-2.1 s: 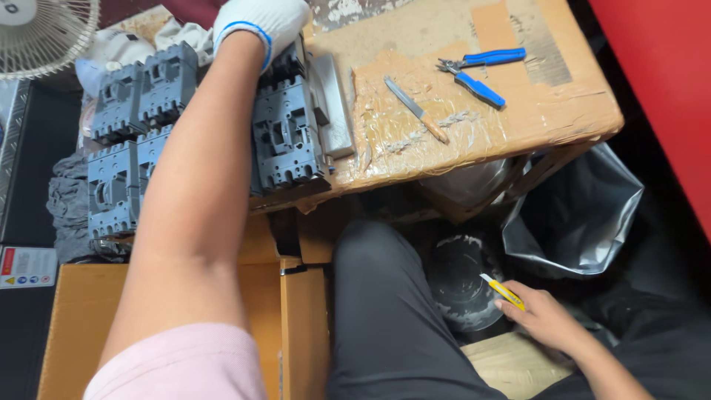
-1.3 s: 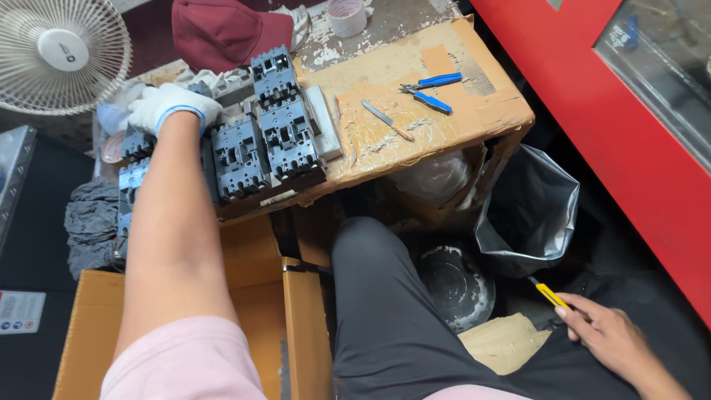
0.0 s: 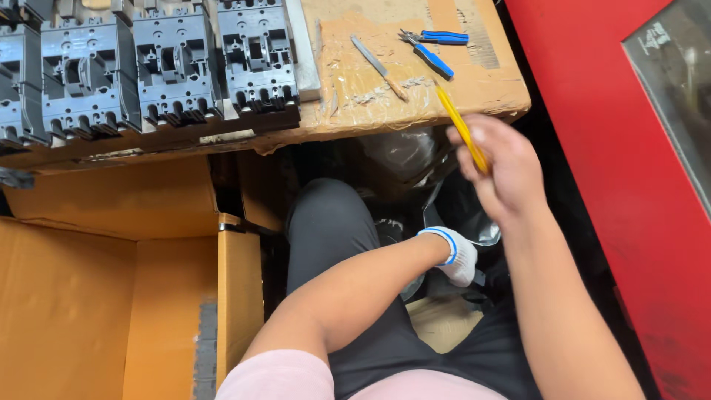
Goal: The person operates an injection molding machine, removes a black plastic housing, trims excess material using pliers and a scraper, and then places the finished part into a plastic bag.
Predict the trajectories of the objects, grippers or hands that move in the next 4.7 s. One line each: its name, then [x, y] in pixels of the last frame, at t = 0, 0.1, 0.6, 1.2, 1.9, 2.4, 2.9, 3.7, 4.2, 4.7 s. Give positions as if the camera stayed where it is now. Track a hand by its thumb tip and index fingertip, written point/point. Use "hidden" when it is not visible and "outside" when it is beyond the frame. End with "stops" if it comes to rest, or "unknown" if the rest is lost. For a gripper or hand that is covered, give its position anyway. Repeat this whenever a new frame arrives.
yellow utility knife: [463, 130] [431, 89] [420, 48] stops
dark gray plastic housing: [464, 291] hidden hidden hidden [494, 261] [539, 250] [523, 222] [526, 251] [507, 246] [520, 250]
clear plastic bag: hidden hidden hidden hidden [509, 215] [541, 248] [509, 231] [501, 230] [499, 226] [514, 240]
left hand: [456, 280]/[451, 276] [453, 277]/[449, 274] [444, 268]/[442, 265] [443, 264]/[444, 260] [482, 270]/[494, 263] [513, 241]/[538, 230] [500, 221]/[524, 195] [502, 239]/[521, 224] [489, 234]/[499, 226] [497, 234]/[512, 231]
right hand: [479, 138]/[465, 128] [465, 111]/[451, 106] [426, 154]/[423, 148] [404, 137]/[406, 127] [544, 230]/[538, 227] [575, 265]/[580, 273] [524, 264]/[532, 247] [516, 242]/[505, 248] [507, 244]/[499, 243] [525, 236]/[514, 257]

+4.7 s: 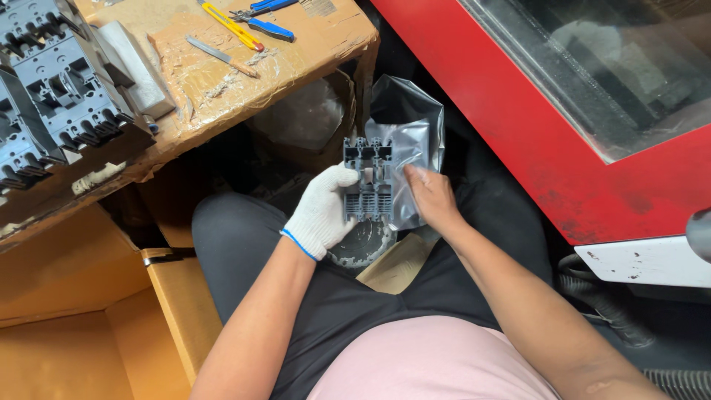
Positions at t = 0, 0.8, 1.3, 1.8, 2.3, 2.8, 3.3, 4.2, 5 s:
dark gray plastic housing: [368, 180] [371, 175] [395, 204] [383, 183] [376, 176] [374, 180] [382, 182] [383, 181] [407, 190]
clear plastic bag: [403, 172] [409, 171] [442, 158] [430, 154] [427, 154] [414, 160] [424, 164] [404, 169] [410, 190]
left hand: [353, 174]/[366, 165] [354, 163]/[360, 155] [373, 199]/[384, 188] [372, 188]/[376, 166] [368, 180]/[369, 157] [371, 189]/[370, 151] [381, 197]/[377, 154] [383, 192]/[365, 156] [382, 191]/[387, 180]
right hand: [408, 165]/[412, 188] [423, 165]/[414, 177] [465, 153]/[449, 166] [445, 158]/[427, 160] [429, 160]/[413, 156] [416, 172]/[401, 196] [405, 182]/[415, 189] [394, 197]/[403, 204] [419, 179]/[426, 187]

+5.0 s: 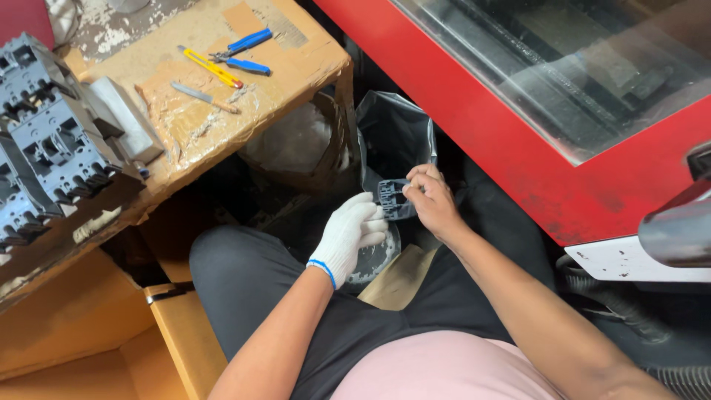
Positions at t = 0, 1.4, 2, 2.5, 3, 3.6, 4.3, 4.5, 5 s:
dark gray plastic housing: [396, 200] [389, 241] [373, 226] [351, 219] [84, 349] hidden hidden hidden hidden
clear plastic bag: [398, 200] [388, 236] [373, 226] [352, 218] [84, 348] hidden hidden hidden hidden
left hand: [370, 204]/[375, 193] [391, 207]/[393, 192] [343, 192]/[349, 175] [352, 240]/[342, 196] [73, 365]/[71, 350] [190, 326]/[192, 322] [79, 348]/[49, 325] [254, 253]/[252, 232] [397, 292]/[397, 273]
right hand: [407, 188]/[414, 195] [399, 197]/[407, 197] [392, 204]/[355, 217] [358, 238]/[346, 214] [364, 235]/[357, 228] [388, 241]/[383, 234] [404, 237]/[401, 228] [403, 245]/[402, 237] [417, 228]/[411, 222]

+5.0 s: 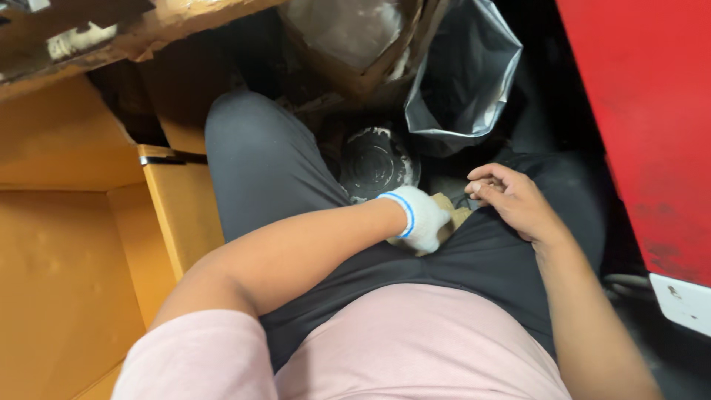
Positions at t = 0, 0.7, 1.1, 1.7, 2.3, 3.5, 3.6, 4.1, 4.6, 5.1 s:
left hand: [428, 244]/[432, 226] [441, 222]/[433, 219] [440, 228]/[433, 223] stops
right hand: [475, 186]/[469, 178] [463, 188]/[456, 182] [463, 190]/[456, 184] [460, 190]/[454, 186] [459, 191]/[453, 187] [463, 189]/[457, 183] stops

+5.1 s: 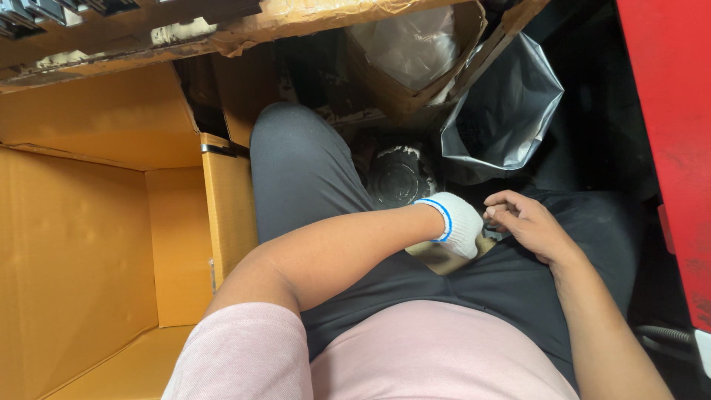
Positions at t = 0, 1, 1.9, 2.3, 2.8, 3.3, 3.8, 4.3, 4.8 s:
red sliding machine door with window: [673, 144] [673, 144] [673, 144] [673, 144] [673, 144] [673, 144] outside outside outside
left hand: [468, 250]/[457, 246] [468, 249]/[457, 245] [466, 251]/[458, 246] [465, 250]/[455, 247] [466, 251]/[455, 247] [487, 252]/[478, 243] [565, 221]/[567, 202] unknown
right hand: [492, 210]/[485, 204] [492, 210]/[485, 204] [491, 210]/[483, 204] [490, 210]/[482, 204] [489, 212]/[482, 206] [641, 273]/[625, 251] outside outside outside

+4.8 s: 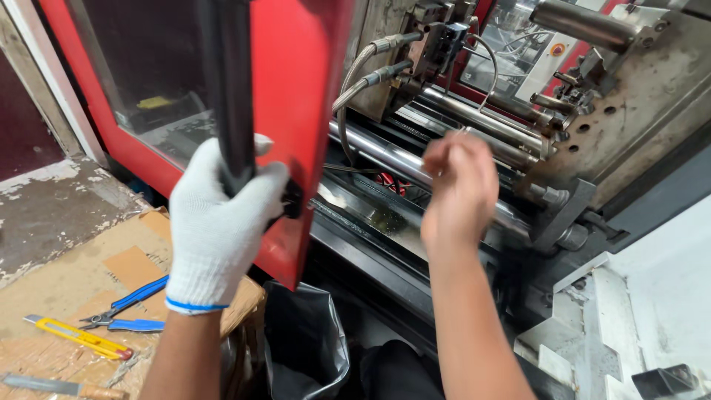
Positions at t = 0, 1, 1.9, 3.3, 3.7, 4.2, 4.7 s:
blue-handled cutting pliers: [128, 312] [128, 312] [128, 312] [110, 332] outside outside outside
red sliding machine door with window: [211, 111] [173, 83] [412, 219] outside stops
dark gray plastic housing with sprue: hidden [475, 55] hidden outside outside outside outside
left hand: [281, 172]/[268, 152] [234, 155]/[222, 142] outside/[524, 374] outside outside outside outside
right hand: [452, 153]/[448, 142] [476, 68]/[480, 69] outside [116, 358]/[110, 322] outside outside outside

